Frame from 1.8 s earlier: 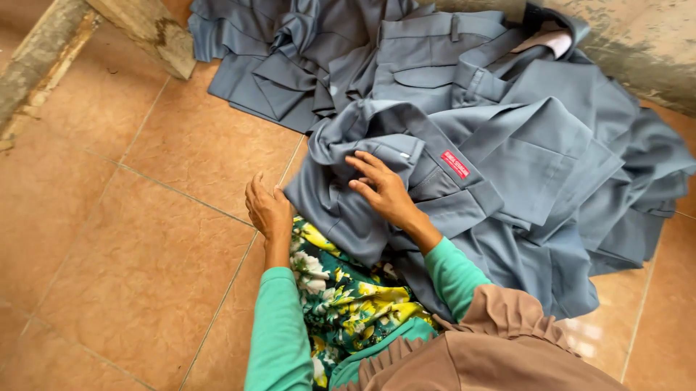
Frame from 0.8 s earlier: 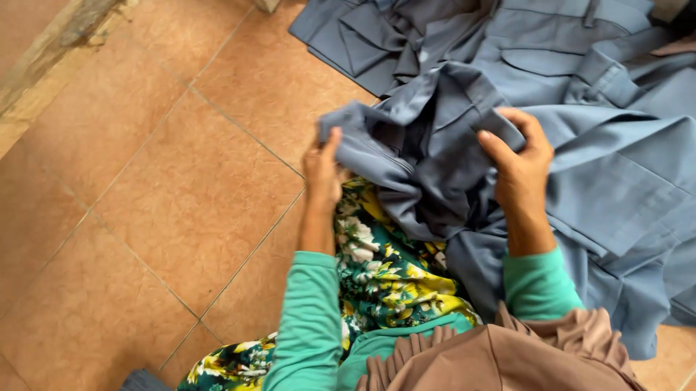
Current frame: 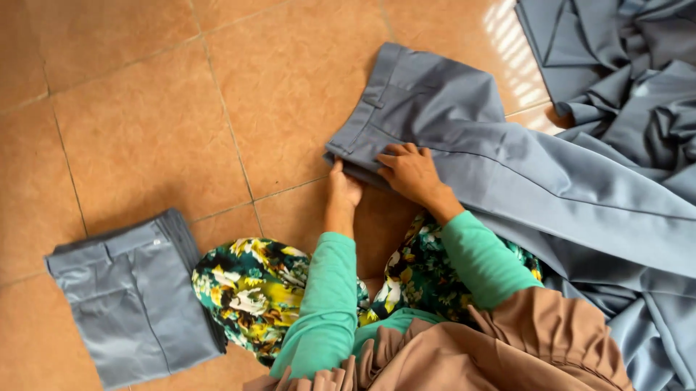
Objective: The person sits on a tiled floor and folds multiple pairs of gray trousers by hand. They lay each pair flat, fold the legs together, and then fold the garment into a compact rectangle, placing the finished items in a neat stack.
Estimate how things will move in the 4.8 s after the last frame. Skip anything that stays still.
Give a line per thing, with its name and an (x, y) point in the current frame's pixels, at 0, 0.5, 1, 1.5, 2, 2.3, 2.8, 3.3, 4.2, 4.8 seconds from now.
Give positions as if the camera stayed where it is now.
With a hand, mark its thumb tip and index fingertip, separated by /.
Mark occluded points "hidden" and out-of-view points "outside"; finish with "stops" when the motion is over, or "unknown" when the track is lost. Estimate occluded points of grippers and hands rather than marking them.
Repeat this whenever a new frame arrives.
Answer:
gray trousers: (511, 174) (490, 163) (381, 154) (369, 146) (291, 146) (280, 150) (274, 140) (230, 71) (283, 135) (333, 123)
left hand: (335, 146)/(354, 146) (321, 129)/(323, 143) (195, 183)/(200, 198) (305, 170)/(325, 172) (204, 188)/(208, 197) (247, 183)/(263, 193) (252, 136)/(276, 134) (155, 100)/(171, 79) (286, 175)/(311, 197) (395, 162)/(391, 139)
right hand: (379, 175)/(376, 159) (379, 189)/(360, 166) (336, 200)/(315, 184) (327, 199)/(317, 178) (359, 189)/(344, 179) (344, 179)/(339, 173) (390, 167)/(384, 148) (444, 42)/(417, 41) (439, 129)/(456, 128) (534, 65)/(527, 52)

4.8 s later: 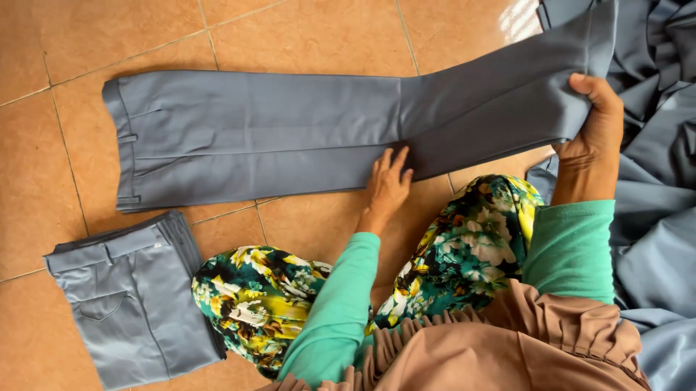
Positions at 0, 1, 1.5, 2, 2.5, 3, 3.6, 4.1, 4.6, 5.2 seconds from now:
gray trousers: (348, 130) (293, 142) (311, 146) (324, 161) (347, 160) (358, 159) (351, 162) (335, 165) (327, 155) (339, 160)
left hand: (410, 171)/(407, 147) (295, 170)/(284, 154) (328, 197)/(320, 170) (402, 214)/(404, 216) (401, 235)/(406, 233) (302, 196)/(296, 192) (327, 202)/(315, 181) (322, 202)/(305, 184) (312, 194)/(295, 179) (314, 202)/(282, 204)
right hand: (572, 82)/(564, 67) (428, 151)/(440, 140) (445, 142)/(467, 149) (282, 172)/(286, 164) (376, 191)/(374, 166) (380, 195)/(379, 176) (326, 198)/(323, 176) (369, 125)/(378, 100) (389, 167)/(399, 140) (390, 212)/(395, 162)

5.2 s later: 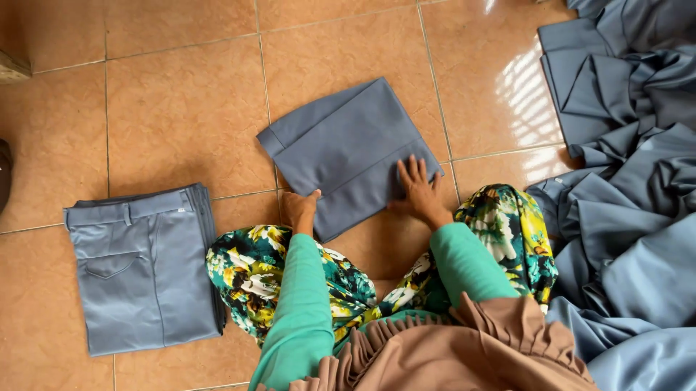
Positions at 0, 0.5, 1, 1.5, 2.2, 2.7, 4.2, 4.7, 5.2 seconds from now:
gray trousers: (348, 155) (341, 168) (334, 151) (346, 140) (347, 167) (345, 182) (121, 273) (103, 273) (103, 273)
left hand: (319, 192)/(289, 192) (311, 197)/(313, 195) (332, 127)/(329, 119) (329, 181)/(322, 183) (355, 216)/(343, 214) (335, 221)/(327, 215) (165, 318)/(147, 330) (135, 322)/(94, 332) (164, 245)/(134, 243)
right hand: (389, 205)/(399, 161) (390, 210)/(383, 175) (376, 183)/(373, 189) (380, 183)/(382, 180) (394, 161)/(399, 166) (408, 139)/(411, 138) (177, 226)/(186, 209) (194, 212)/(188, 189) (176, 234)/(154, 213)

